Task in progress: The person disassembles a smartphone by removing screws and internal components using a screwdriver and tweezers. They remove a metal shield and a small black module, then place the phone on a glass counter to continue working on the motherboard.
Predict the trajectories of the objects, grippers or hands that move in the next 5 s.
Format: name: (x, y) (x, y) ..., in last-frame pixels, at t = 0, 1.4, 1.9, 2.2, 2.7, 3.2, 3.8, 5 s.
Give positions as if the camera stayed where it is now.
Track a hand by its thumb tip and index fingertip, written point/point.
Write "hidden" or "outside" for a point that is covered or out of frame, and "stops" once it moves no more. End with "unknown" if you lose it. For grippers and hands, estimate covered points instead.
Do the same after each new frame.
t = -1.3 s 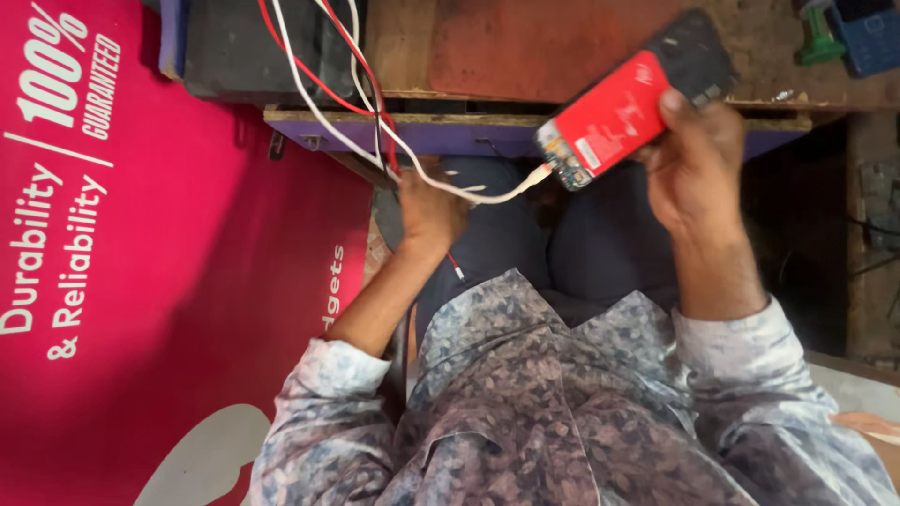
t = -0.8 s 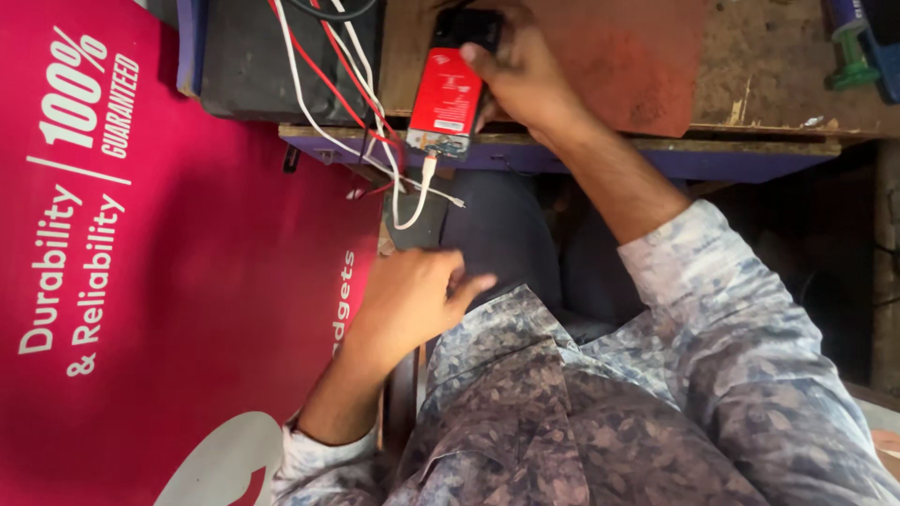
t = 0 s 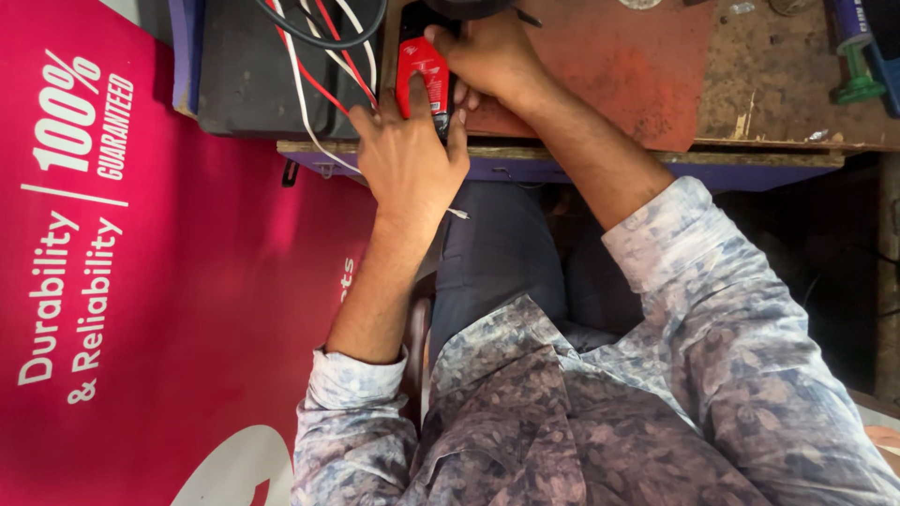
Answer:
phone with red battery: (423, 70) (460, 17) (460, 17) (460, 17) (460, 17) (460, 17) (460, 17) hidden
white charging cable: (323, 45) (417, 99) (417, 99) (417, 99) (417, 99) (417, 99) (417, 99) hidden
opened smartphone with white battery: hidden hidden hidden hidden (559, 170) (600, 252) (605, 279) (585, 369)
small black module with orange flex cable: hidden hidden hidden hidden (544, 120) (623, 205) (628, 237) (606, 330)
left hand: (459, 116)/(414, 72) (545, 146)/(525, 100) (557, 156)/(553, 96) (565, 161)/(560, 103) (536, 162)/(545, 119) (604, 248)/(614, 187) (603, 281)/(598, 168) (597, 345)/(594, 277)

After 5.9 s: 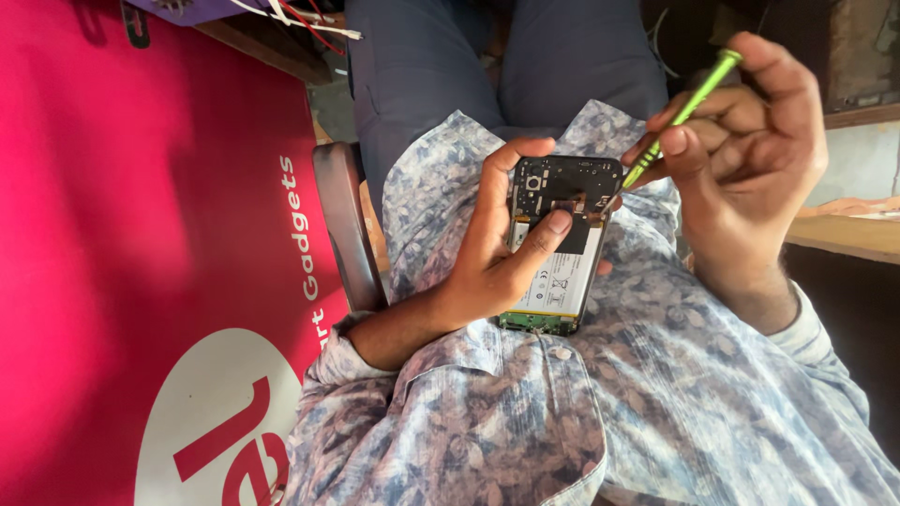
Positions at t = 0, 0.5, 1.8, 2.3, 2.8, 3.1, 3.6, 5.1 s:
opened smartphone with white battery: (558, 246) (554, 241) (539, 228) (541, 233) (554, 248) (548, 230) stops
green precision screwdriver: (675, 124) (692, 185) (658, 162) (674, 170) (692, 179) (702, 184) (688, 209) (651, 207)
small black module with orange flex cable: (571, 207) (575, 205) (590, 159) hidden hidden hidden hidden hidden
left hand: (564, 216)/(551, 144) (562, 223)/(541, 158) (547, 202)/(517, 134) (546, 203)/(522, 135) (561, 231)/(542, 153) (558, 219)/(535, 138) stops
right hand: (672, 131)/(739, 53) (673, 186)/(670, 159) (615, 149)/(624, 151) unknown

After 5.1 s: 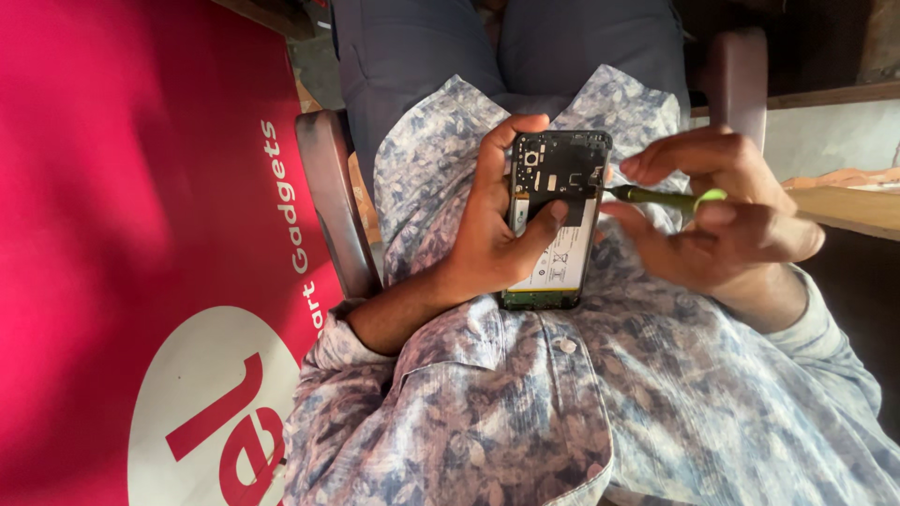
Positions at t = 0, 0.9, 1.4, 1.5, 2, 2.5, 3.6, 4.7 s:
opened smartphone with white battery: (555, 222) (555, 222) (554, 221) (556, 222) (553, 220) (557, 221) (563, 229) (578, 232)
green precision screwdriver: (664, 198) (662, 197) (665, 205) (663, 202) (678, 175) (687, 164) (663, 190) (631, 233)
left hand: (562, 210)/(540, 125) (561, 212)/(537, 126) (561, 209)/(540, 121) (560, 205)/(538, 123) (559, 206)/(536, 119) (554, 196)/(551, 141) (573, 238)/(565, 241) (592, 271)/(594, 260)
right hand: (601, 216)/(711, 203) (604, 215)/(701, 195) (640, 204)/(704, 179) (633, 208)/(718, 178) (657, 176)/(734, 120) (651, 177)/(765, 113) (634, 187)/(611, 176) (589, 210)/(683, 218)

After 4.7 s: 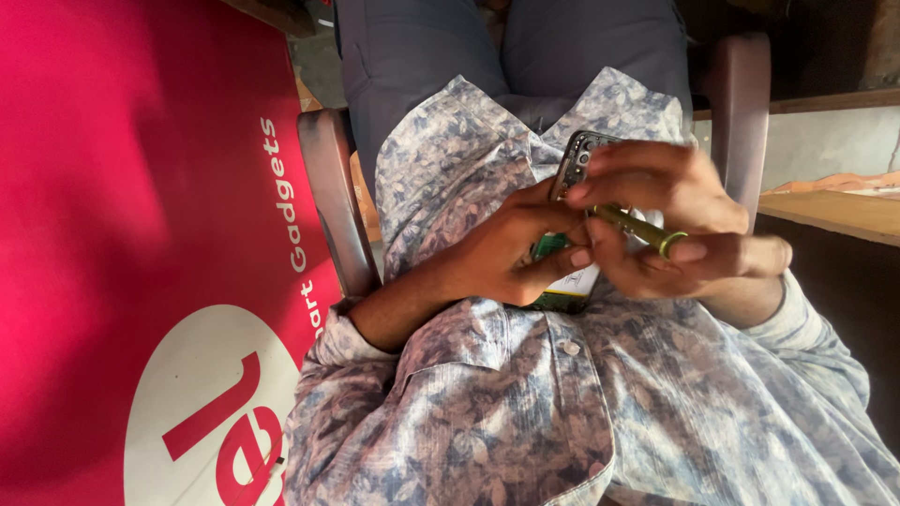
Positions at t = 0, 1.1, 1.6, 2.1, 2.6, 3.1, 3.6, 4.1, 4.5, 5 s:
green precision screwdriver: (633, 226) (615, 199) (610, 212) (675, 169) (677, 164) (734, 178) (700, 202) (720, 161) (659, 166) (642, 162)
left hand: (590, 264)/(593, 253) (591, 266)/(584, 260) (590, 265)/(592, 253) (589, 262)/(576, 257) (591, 264)/(579, 259) (578, 244)/(581, 243) (570, 225)/(582, 231) (584, 247)/(581, 247) (598, 261)/(589, 253) (604, 236)/(602, 231)
right hand: (590, 202)/(688, 212) (582, 205)/(666, 205) (586, 197)/(650, 206) (644, 177)/(749, 108) (633, 177)/(740, 108) (681, 198)/(850, 108) (658, 219)/(781, 144) (663, 181)/(834, 157) (616, 172)/(731, 164) (605, 181)/(627, 139)

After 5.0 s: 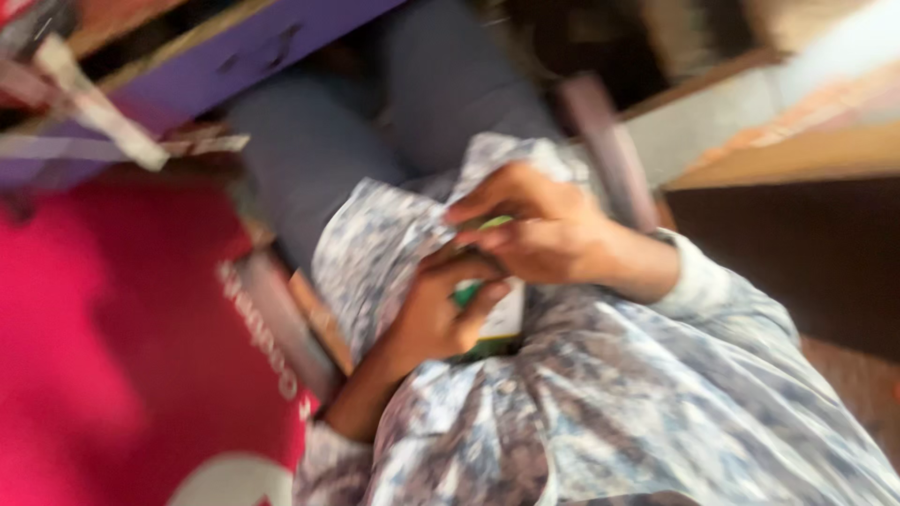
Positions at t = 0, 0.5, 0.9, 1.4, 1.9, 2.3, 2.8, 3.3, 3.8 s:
opened smartphone with white battery: (492, 288) (488, 311) (490, 307) (487, 299) (477, 294) (479, 291) (466, 278) (468, 281) (470, 286)
green precision screwdriver: (494, 224) (495, 229) (497, 234) (499, 240) (491, 229) (508, 208) (539, 223) (515, 227) (515, 212)
left hand: (503, 284)/(501, 281) (495, 291)/(497, 284) (505, 297)/(508, 293) (508, 306)/(503, 301) (504, 308)/(499, 300) (504, 308)/(500, 299) (464, 273)/(481, 274) (470, 274)/(480, 280) (489, 296)/(485, 292)
right hand: (477, 244)/(468, 213) (496, 271)/(509, 252) (484, 263)/(506, 251) (504, 240)/(523, 243) (469, 234)/(507, 193) (496, 213)/(523, 170) (528, 241)/(560, 165) (508, 244)/(532, 172) (491, 216)/(531, 208)

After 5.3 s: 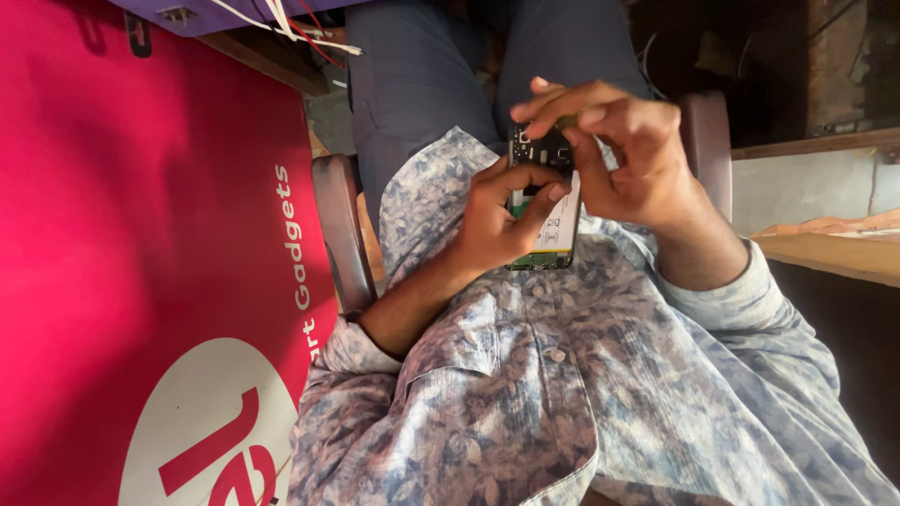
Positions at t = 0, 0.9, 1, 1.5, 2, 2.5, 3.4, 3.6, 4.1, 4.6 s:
opened smartphone with white battery: (543, 194) (548, 183) (548, 182) (548, 182) (533, 172) (536, 176) stops
green precision screwdriver: (568, 122) (574, 104) (574, 102) (608, 85) (623, 91) (603, 99) (653, 82) (653, 90) (644, 98) (638, 103)
left hand: (562, 191)/(561, 186) (563, 176)/(564, 173) (564, 175)/(565, 172) (567, 180)/(567, 177) (530, 144)/(550, 151) (530, 148)/(549, 154) (555, 181)/(554, 183) stops
right hand: (565, 132)/(580, 115) (548, 110)/(591, 66) (553, 108)/(589, 69) (585, 99)/(651, 43) (592, 114)/(685, 33) (578, 125)/(654, 50) (606, 92)/(718, 70) (610, 98)/(701, 77) (607, 104)/(688, 85) (589, 112)/(684, 94)

